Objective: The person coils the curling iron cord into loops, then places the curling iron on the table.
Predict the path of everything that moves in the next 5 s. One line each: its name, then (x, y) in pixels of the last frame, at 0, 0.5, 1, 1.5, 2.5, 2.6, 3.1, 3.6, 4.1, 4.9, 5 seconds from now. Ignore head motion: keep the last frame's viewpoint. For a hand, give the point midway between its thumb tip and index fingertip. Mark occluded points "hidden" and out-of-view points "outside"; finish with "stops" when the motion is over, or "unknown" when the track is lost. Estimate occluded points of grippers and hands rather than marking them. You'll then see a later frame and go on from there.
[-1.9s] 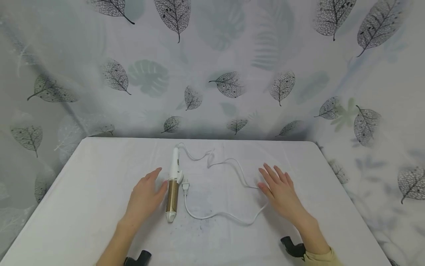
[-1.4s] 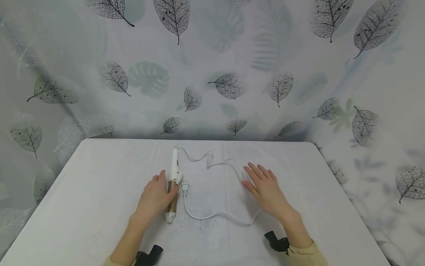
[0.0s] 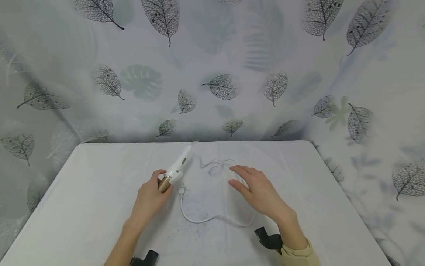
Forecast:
white and gold curling iron with cord: (171, 177) (179, 182) (184, 192) (184, 195) (189, 205) (189, 205) (185, 199) (177, 188) (172, 181) (175, 186) (174, 187)
left hand: (169, 180) (180, 188) (184, 196) (186, 200) (187, 218) (188, 218) (184, 213) (178, 198) (174, 190) (176, 194) (176, 195)
right hand: (232, 176) (234, 173) (228, 184) (222, 188) (228, 183) (229, 184) (230, 186) (228, 182) (226, 180) (228, 186) (229, 186)

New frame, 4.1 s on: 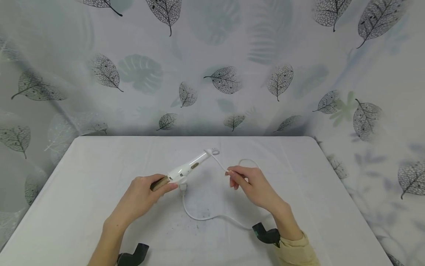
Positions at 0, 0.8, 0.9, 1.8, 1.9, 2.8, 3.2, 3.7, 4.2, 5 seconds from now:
white and gold curling iron with cord: (173, 177) (176, 183) (175, 184) (185, 209) (186, 210) (189, 202) (187, 198) (185, 190) (182, 183) (181, 180)
left hand: (175, 186) (178, 191) (178, 192) (186, 216) (186, 218) (188, 215) (186, 210) (184, 204) (183, 194) (184, 188)
right hand: (229, 177) (231, 183) (231, 183) (232, 187) (231, 187) (229, 183) (228, 185) (226, 185) (226, 178) (225, 183)

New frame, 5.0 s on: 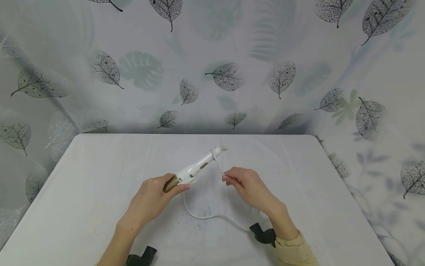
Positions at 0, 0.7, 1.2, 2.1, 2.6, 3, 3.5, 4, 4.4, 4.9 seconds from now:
white and gold curling iron with cord: (181, 178) (186, 186) (187, 194) (194, 207) (193, 207) (194, 206) (197, 208) (198, 208) (199, 209) (193, 196)
left hand: (184, 186) (188, 197) (190, 206) (195, 221) (195, 220) (198, 217) (197, 222) (198, 222) (198, 222) (191, 210)
right hand: (226, 182) (229, 181) (238, 177) (231, 183) (231, 178) (231, 176) (225, 184) (226, 187) (225, 186) (224, 178)

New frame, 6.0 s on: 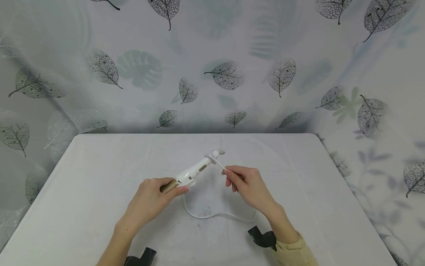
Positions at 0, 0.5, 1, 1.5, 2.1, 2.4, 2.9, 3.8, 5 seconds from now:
white and gold curling iron with cord: (181, 180) (180, 179) (185, 185) (187, 196) (190, 210) (193, 211) (187, 203) (180, 186) (179, 183)
left hand: (186, 187) (186, 185) (189, 194) (189, 209) (191, 225) (191, 227) (186, 217) (178, 201) (179, 194)
right hand: (225, 175) (225, 177) (227, 181) (231, 180) (229, 184) (231, 185) (226, 183) (227, 174) (227, 176)

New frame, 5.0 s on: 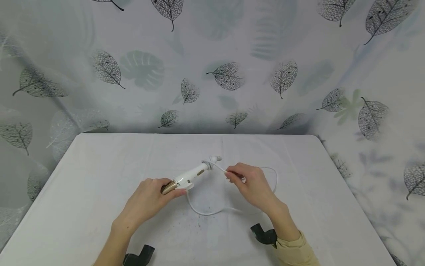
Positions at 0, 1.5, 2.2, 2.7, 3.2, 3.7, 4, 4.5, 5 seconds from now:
white and gold curling iron with cord: (180, 183) (181, 180) (185, 184) (186, 189) (187, 194) (190, 203) (191, 205) (191, 208) (198, 212)
left hand: (181, 194) (185, 188) (188, 194) (190, 196) (191, 206) (193, 215) (194, 217) (189, 222) (196, 227)
right hand: (228, 176) (225, 186) (226, 191) (229, 189) (231, 181) (227, 180) (230, 178) stops

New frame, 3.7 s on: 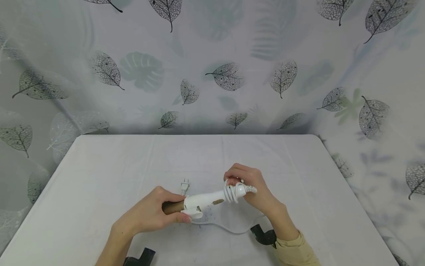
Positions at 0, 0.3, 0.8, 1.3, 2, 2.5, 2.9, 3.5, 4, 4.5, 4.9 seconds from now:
white and gold curling iron with cord: (190, 205) (191, 206) (191, 210) (198, 213) (194, 208) (192, 204) (193, 204) (187, 196) (182, 183) stops
left hand: (193, 216) (193, 219) (189, 223) (196, 229) (191, 223) (189, 219) (190, 218) (184, 209) (183, 196) (184, 189) (185, 190)

